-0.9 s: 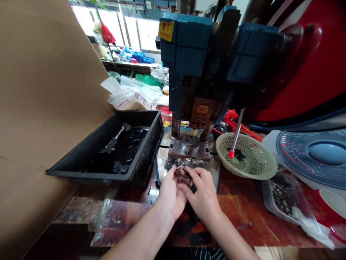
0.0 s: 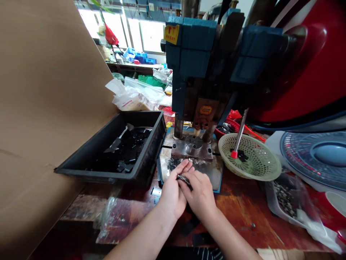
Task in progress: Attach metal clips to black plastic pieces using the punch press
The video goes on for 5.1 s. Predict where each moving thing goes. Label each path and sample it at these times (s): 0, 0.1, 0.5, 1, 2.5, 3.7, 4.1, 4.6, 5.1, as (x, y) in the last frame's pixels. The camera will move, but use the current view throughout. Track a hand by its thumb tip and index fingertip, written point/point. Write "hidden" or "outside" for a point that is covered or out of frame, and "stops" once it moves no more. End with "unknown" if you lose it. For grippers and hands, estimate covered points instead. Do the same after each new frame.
handful of small metal clips: (184, 179) (185, 173) (177, 163) (175, 143) (180, 146) stops
left hand: (182, 167)/(186, 162) (180, 167)/(186, 163) (182, 167)/(181, 159) (178, 145)/(177, 138) (181, 151)/(177, 139) (176, 152)/(173, 141) (177, 151)/(177, 145) (182, 146)/(185, 141) (179, 147)/(181, 139)
right hand: (182, 180)/(181, 176) (184, 176)/(183, 176) (183, 165)/(180, 160) (195, 168)/(194, 156) (196, 168)/(191, 165) (197, 168)/(192, 164) (195, 168)/(190, 164) (202, 170)/(197, 166) (208, 170)/(204, 166)

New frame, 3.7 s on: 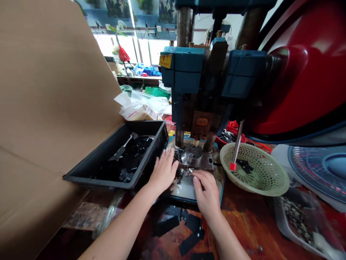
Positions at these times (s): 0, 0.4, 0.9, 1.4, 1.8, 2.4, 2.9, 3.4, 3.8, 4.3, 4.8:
flat black plastic piece: (202, 256) (202, 256) (202, 256) (202, 256) (202, 256) (202, 256) (202, 256) (198, 239) (195, 225) (195, 217) (192, 219)
left hand: (176, 162)/(174, 150) (177, 160)/(178, 154) (183, 156)/(186, 150) (180, 156)/(182, 148) (181, 163)/(183, 155) (177, 171)/(178, 169) (165, 231)/(165, 223) (175, 223)/(178, 215) (187, 221)/(192, 220) (186, 217)/(189, 215) (186, 216)/(190, 214)
right hand: (197, 179)/(191, 175) (194, 179)/(189, 174) (202, 181)/(197, 178) (208, 182)/(204, 178) (207, 185)/(203, 182) (212, 188)/(208, 185) (204, 241)/(202, 225) outside (205, 209)/(192, 220) (196, 222)/(191, 222) (200, 221)/(192, 221)

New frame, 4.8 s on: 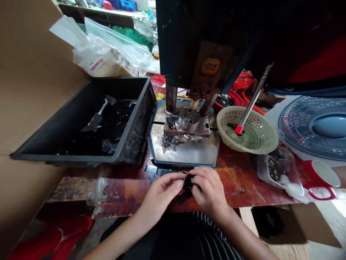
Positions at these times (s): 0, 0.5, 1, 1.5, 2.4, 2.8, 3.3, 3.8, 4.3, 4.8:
flat black plastic piece: (188, 181) (195, 153) stops
flat black plastic piece: hidden hidden (173, 181) (177, 184) (194, 159) stops
flat black plastic piece: hidden hidden hidden hidden (174, 182) (178, 183) (176, 188) (186, 178) (194, 158) (190, 152)
flat black plastic piece: hidden hidden hidden hidden hidden hidden hidden (180, 190) (181, 186) (183, 183)
left hand: (183, 181)/(186, 178) (159, 176)/(161, 174) (168, 186)/(169, 180) (169, 190)/(170, 180) (168, 187)/(166, 179) (169, 184)/(170, 185) (169, 180)/(170, 177) (172, 189)/(173, 174) (171, 185)/(175, 173) (171, 184)/(174, 172)
right hand: (196, 182)/(189, 183) (201, 153)/(197, 150) (185, 187)/(181, 176) (187, 188)/(185, 179) (205, 155)/(206, 155) (189, 185)/(184, 179) (187, 195)/(184, 180) (195, 179)/(193, 184) (204, 161)/(200, 162) (192, 189)/(190, 174)

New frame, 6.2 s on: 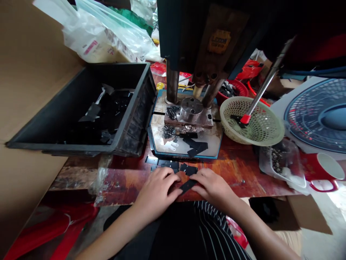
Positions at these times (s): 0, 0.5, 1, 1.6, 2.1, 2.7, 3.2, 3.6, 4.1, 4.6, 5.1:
flat black plastic piece: (188, 186) (189, 186) (188, 177) (192, 142) hidden hidden hidden hidden hidden hidden hidden
flat black plastic piece: (190, 170) (190, 170) (190, 170) (190, 170) (189, 172) (190, 173) (192, 168) (197, 141) (197, 141) hidden hidden
left hand: (179, 188)/(178, 181) (182, 190)/(181, 186) (178, 176)/(176, 172) (182, 176)/(185, 174) (183, 175)/(185, 169) (182, 179)/(184, 172) (179, 164)/(180, 175) (182, 168)/(186, 168) (186, 180)/(187, 178) (182, 173)/(181, 171) (185, 175)/(185, 180)
right hand: (194, 185)/(190, 180) (195, 185)/(194, 183) (198, 184)/(194, 175) (205, 159)/(202, 154) (195, 178)/(194, 173) (198, 180)/(196, 171) (200, 158)/(195, 165) (208, 154)/(205, 146) (200, 179)/(200, 178) (198, 183)/(195, 171) (200, 172)/(199, 187)

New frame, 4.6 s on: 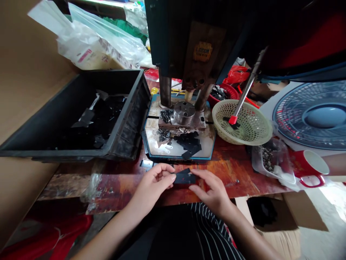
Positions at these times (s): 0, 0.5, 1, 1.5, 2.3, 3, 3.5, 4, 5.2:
flat black plastic piece: (184, 178) (184, 176) (187, 137) (187, 137) (187, 137) hidden hidden hidden hidden
flat black plastic piece: (184, 173) (182, 174) (180, 175) (182, 178) (183, 176) (183, 134) (183, 134) hidden hidden
flat black plastic piece: hidden hidden hidden hidden hidden (166, 169) (180, 164) (182, 170) (176, 175)
flat black plastic piece: hidden hidden hidden hidden hidden hidden hidden (173, 174) (186, 188)
left hand: (175, 175)/(175, 173) (179, 177)/(179, 182) (171, 172)/(174, 172) (175, 180)/(174, 177) (173, 173)/(172, 170) (165, 171)/(168, 172) (169, 171)/(171, 162) (169, 172)/(170, 166) (177, 182)/(177, 168)
right hand: (192, 185)/(189, 172) (194, 173)/(193, 189) (197, 162)/(189, 162) (189, 178)/(188, 177) (195, 180)/(188, 175) (199, 158)/(192, 156) (192, 169)/(191, 165) (193, 172)/(189, 169) (182, 176)/(189, 186)

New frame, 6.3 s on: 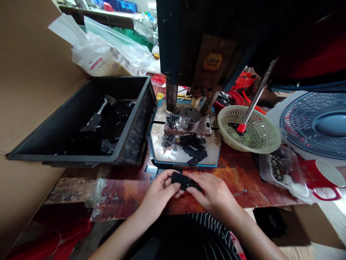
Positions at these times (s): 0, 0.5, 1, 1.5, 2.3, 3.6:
flat black plastic piece: (189, 183) (194, 166) (196, 157) (207, 154) (195, 151) (193, 151)
flat black plastic piece: (181, 181) (187, 187) (195, 190) (204, 188) (188, 175) (189, 174)
left hand: (182, 184)/(180, 178) (181, 183)/(179, 176) (189, 187)/(190, 177) (197, 184)/(196, 166) (184, 170)/(181, 162) (181, 170)/(180, 163)
right hand: (191, 189)/(185, 176) (203, 166)/(200, 172) (204, 152)/(206, 167) (216, 150)/(216, 165) (204, 150)/(199, 150) (205, 153)/(200, 149)

